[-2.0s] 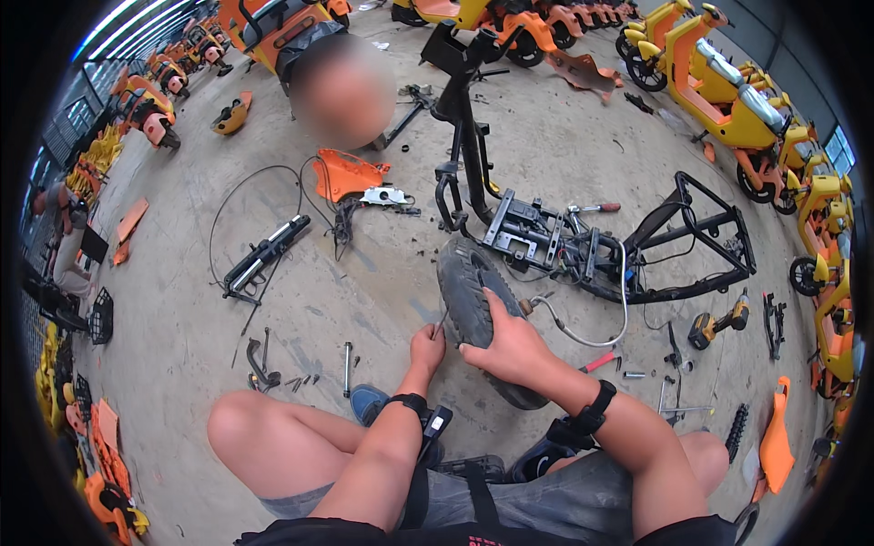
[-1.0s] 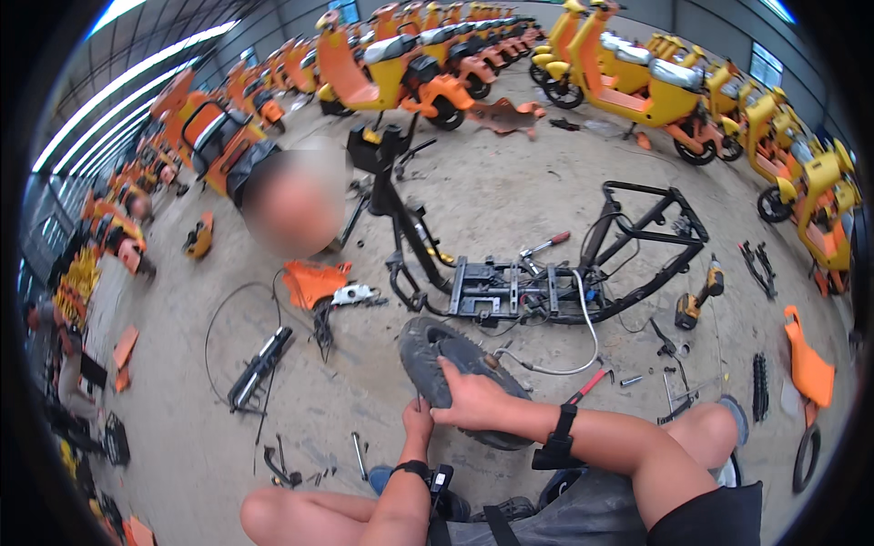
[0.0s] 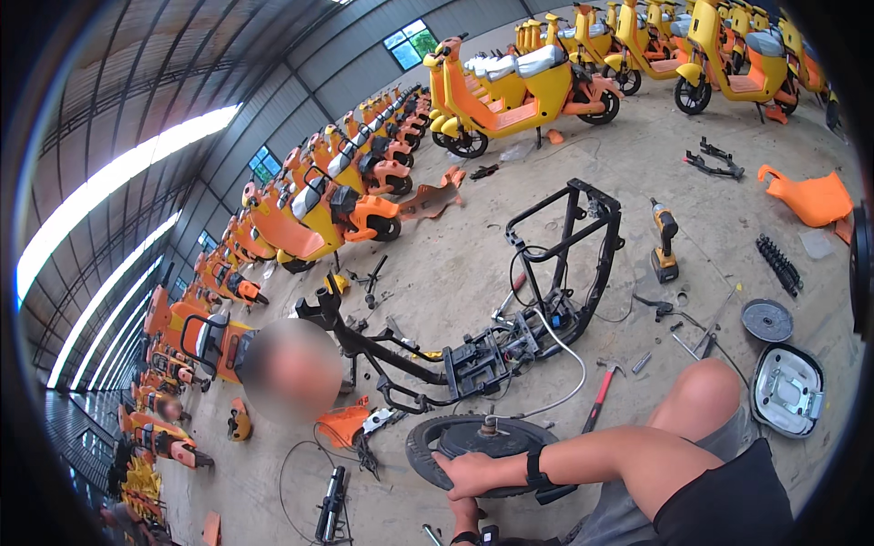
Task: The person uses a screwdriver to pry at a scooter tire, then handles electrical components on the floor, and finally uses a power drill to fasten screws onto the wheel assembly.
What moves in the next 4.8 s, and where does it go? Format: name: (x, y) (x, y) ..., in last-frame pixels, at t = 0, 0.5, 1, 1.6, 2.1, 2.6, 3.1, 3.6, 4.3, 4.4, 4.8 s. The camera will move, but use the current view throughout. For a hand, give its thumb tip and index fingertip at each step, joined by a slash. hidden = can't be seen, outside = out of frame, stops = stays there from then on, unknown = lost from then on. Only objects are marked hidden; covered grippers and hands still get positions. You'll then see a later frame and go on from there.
scooter wheel with black tire and hub motor: (485, 452) (472, 429) (454, 455) (461, 441) (454, 451) (466, 432) (490, 479) (452, 451) (484, 402) (486, 400) (490, 398)
long flathead screwdriver with black handle: (465, 479) (465, 467) (469, 489) (467, 472) (472, 479) (468, 469) (468, 476) (468, 483) (446, 439) (450, 434) (454, 433)
left hand: (463, 478)/(469, 483) (462, 451)/(468, 459) (461, 473)/(471, 479) (460, 454)/(469, 460) (464, 462)/(477, 467) (463, 451)/(469, 458) (455, 485)/(458, 485) (462, 465)/(466, 469) (449, 432)/(454, 444) (454, 426)/(457, 437) (459, 423)/(461, 434)
right hand: (453, 491)/(439, 448) (456, 440)/(459, 393) (446, 479)/(442, 427) (454, 455)/(455, 408) (454, 466)/(445, 421) (455, 445)/(456, 396) (505, 536)/(464, 516) (458, 466)/(439, 426) (482, 369)/(484, 350) (484, 365)/(490, 353) (493, 361)/(496, 350)

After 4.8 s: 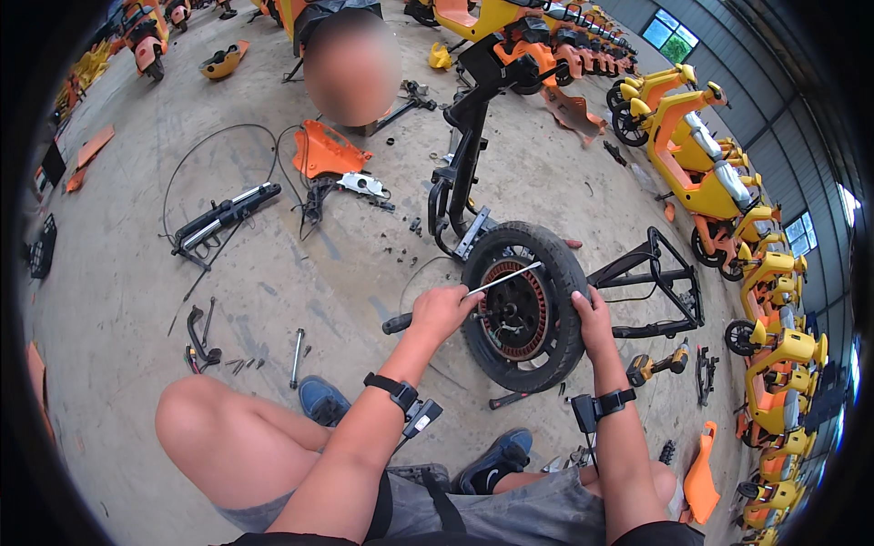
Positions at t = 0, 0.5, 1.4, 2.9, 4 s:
scooter wheel with black tire and hub motor: (523, 307) (518, 308) (460, 315) (506, 308) (503, 317)
long flathead screwdriver with black handle: (462, 296) (456, 296) (381, 319) (418, 291) (405, 305)
left hand: (481, 296)/(462, 302) (474, 298)/(455, 305) (398, 301)/(394, 314) (444, 281)/(436, 288) (422, 287)/(413, 300)
right hand: (574, 294)/(571, 285) (560, 294)/(560, 284) (437, 334)/(463, 283) (507, 311)/(527, 266) (482, 323)/(505, 268)

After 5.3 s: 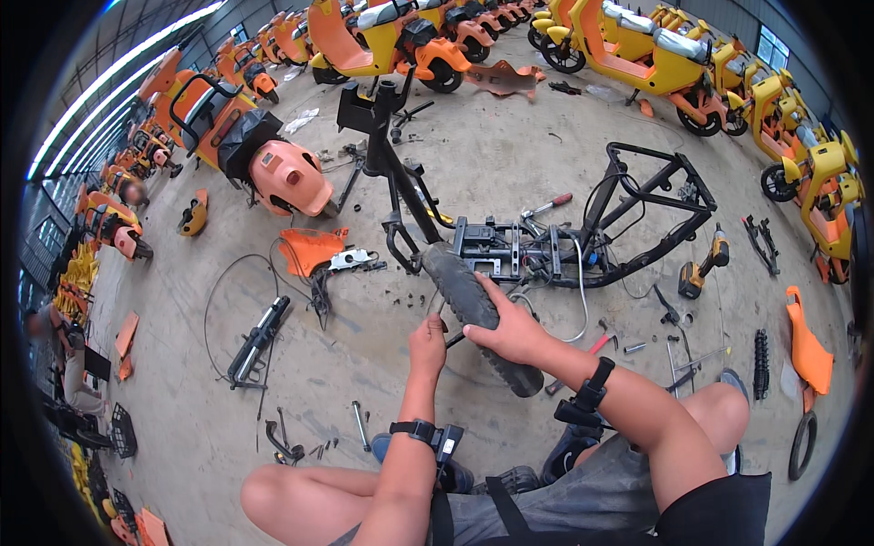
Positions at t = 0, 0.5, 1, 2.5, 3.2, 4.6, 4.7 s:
scooter wheel with black tire and hub motor: (479, 319) (461, 335) (488, 316) (468, 324) (495, 310) stops
long flathead screwdriver with black handle: (427, 337) (403, 359) (448, 332) (414, 350) (443, 342) (447, 352) (449, 350)
left hand: (435, 312)/(442, 328) (403, 334)/(414, 342) (460, 312)/(462, 315) (434, 323)/(434, 329) (468, 308)/(465, 316) (474, 304)/(472, 321) (473, 301)/(473, 315)
right hand: (469, 333)/(482, 275) (443, 360)/(442, 299) (491, 320)/(502, 261) (465, 331)/(467, 274) (511, 304)/(510, 257) (524, 294)/(520, 251) (527, 290)/(525, 247)

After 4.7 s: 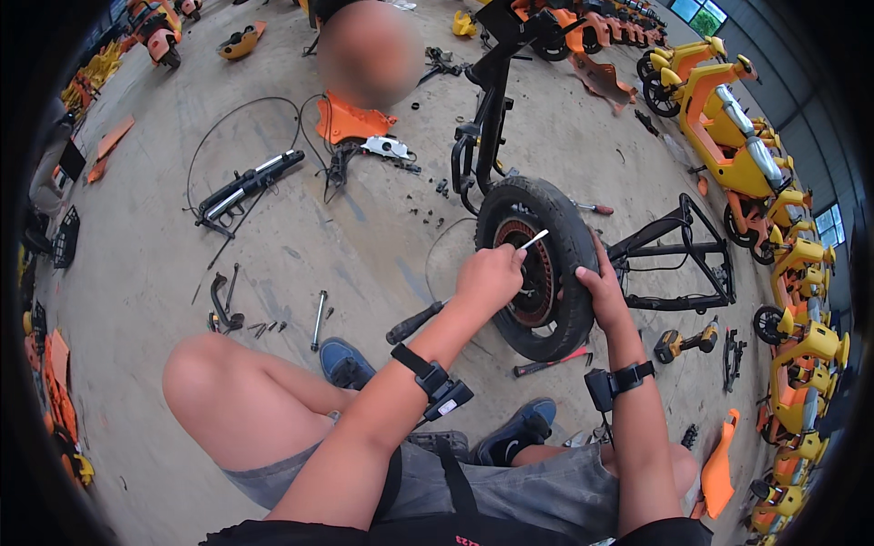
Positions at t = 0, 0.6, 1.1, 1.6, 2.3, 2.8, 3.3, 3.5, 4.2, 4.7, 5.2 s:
scooter wheel with black tire and hub motor: (537, 269) (531, 270) (530, 268) (533, 271) (531, 271) (526, 270) (526, 269) (523, 269) (516, 268) (464, 272) (504, 264)
long flathead screwdriver with black handle: (468, 285) (460, 280) (458, 279) (460, 282) (457, 284) (454, 279) (472, 277) (475, 278) (450, 269) (401, 275) (441, 270)
left hand: (521, 251)/(509, 264) (515, 249)/(502, 262) (506, 250)/(494, 262) (513, 255)/(499, 265) (506, 256)/(495, 268) (494, 257)/(486, 264) (503, 259)/(498, 265) (504, 261)/(498, 266) (484, 253)/(479, 256) (421, 256)/(421, 258) (480, 247)/(474, 250)
right hand: (580, 270)/(587, 230) (571, 272)/(579, 230) (564, 273)/(570, 229) (569, 276)/(576, 232) (559, 282)/(570, 235) (547, 286)/(561, 231) (554, 290)/(563, 237) (557, 290)/(562, 237) (537, 281)/(550, 228) (442, 285)/(474, 225) (523, 265)/(538, 218)

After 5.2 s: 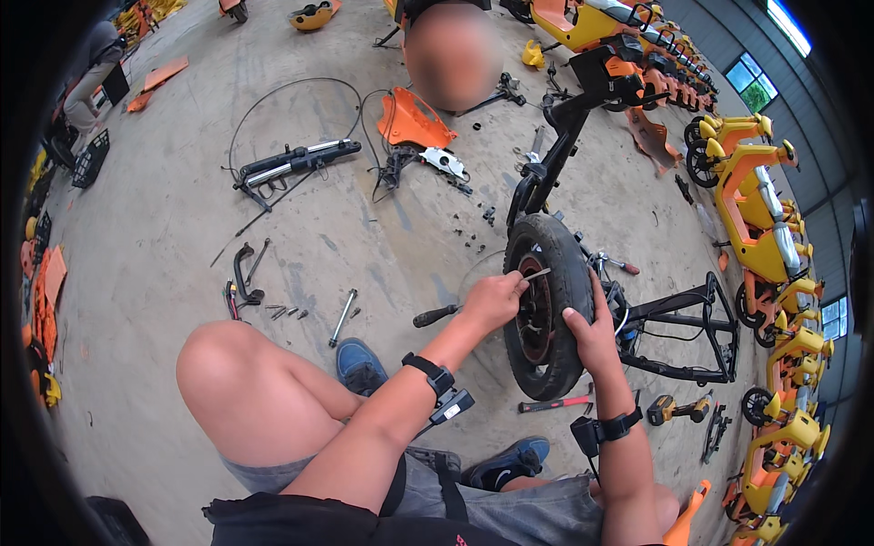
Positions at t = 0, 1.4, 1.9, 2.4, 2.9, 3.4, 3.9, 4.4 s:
scooter wheel with black tire and hub motor: (548, 307) (558, 307) (526, 311) (564, 318) (519, 317) (562, 316) (522, 324) (558, 313)
long flathead screwdriver with black handle: (482, 298) (500, 307) (457, 307) (508, 319) (454, 317) (505, 313) (493, 312) (482, 310)
left hand: (524, 284)/(517, 286) (538, 290)/(532, 293) (480, 293)/(477, 295) (542, 303)/(530, 305) (478, 300)/(479, 297) (540, 298)/(529, 301) (472, 301)/(472, 280) (526, 294)/(514, 294)
right hand: (567, 312)/(586, 270) (571, 317)/(605, 277) (507, 332)/(546, 277) (576, 332)/(604, 283) (505, 343)/(539, 283) (577, 324)/(608, 281) (489, 340)/(528, 284) (567, 325)/(597, 277)

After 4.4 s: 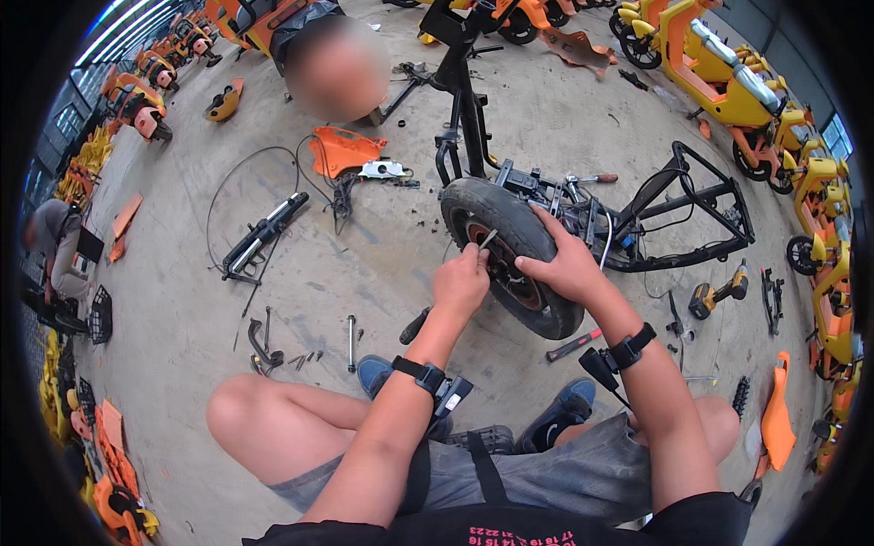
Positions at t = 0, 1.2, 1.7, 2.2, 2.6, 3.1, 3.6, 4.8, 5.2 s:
scooter wheel with black tire and hub motor: (511, 257) (490, 268) (524, 251) (521, 256) (514, 257) (490, 267) (447, 276) (447, 275) (468, 270)
long flathead screwdriver with black handle: (451, 285) (444, 295) (461, 287) (472, 293) (462, 291) (444, 285) (408, 298) hidden (419, 285)
left hand: (484, 252)/(475, 257) (463, 266)/(457, 273) (502, 241)/(494, 250) (519, 241)/(511, 252) (508, 241)/(500, 252) (473, 255)/(465, 260) (419, 273)/(421, 268) (416, 275)/(410, 259) (444, 252)/(437, 258)
right hand: (522, 265)/(537, 205) (511, 275)/(522, 216) (565, 237)/(571, 198) (558, 254)/(571, 209) (546, 256)/(559, 206) (499, 277)/(524, 218) (436, 304)/(450, 239) (419, 309)/(432, 238) (462, 292)/(485, 227)

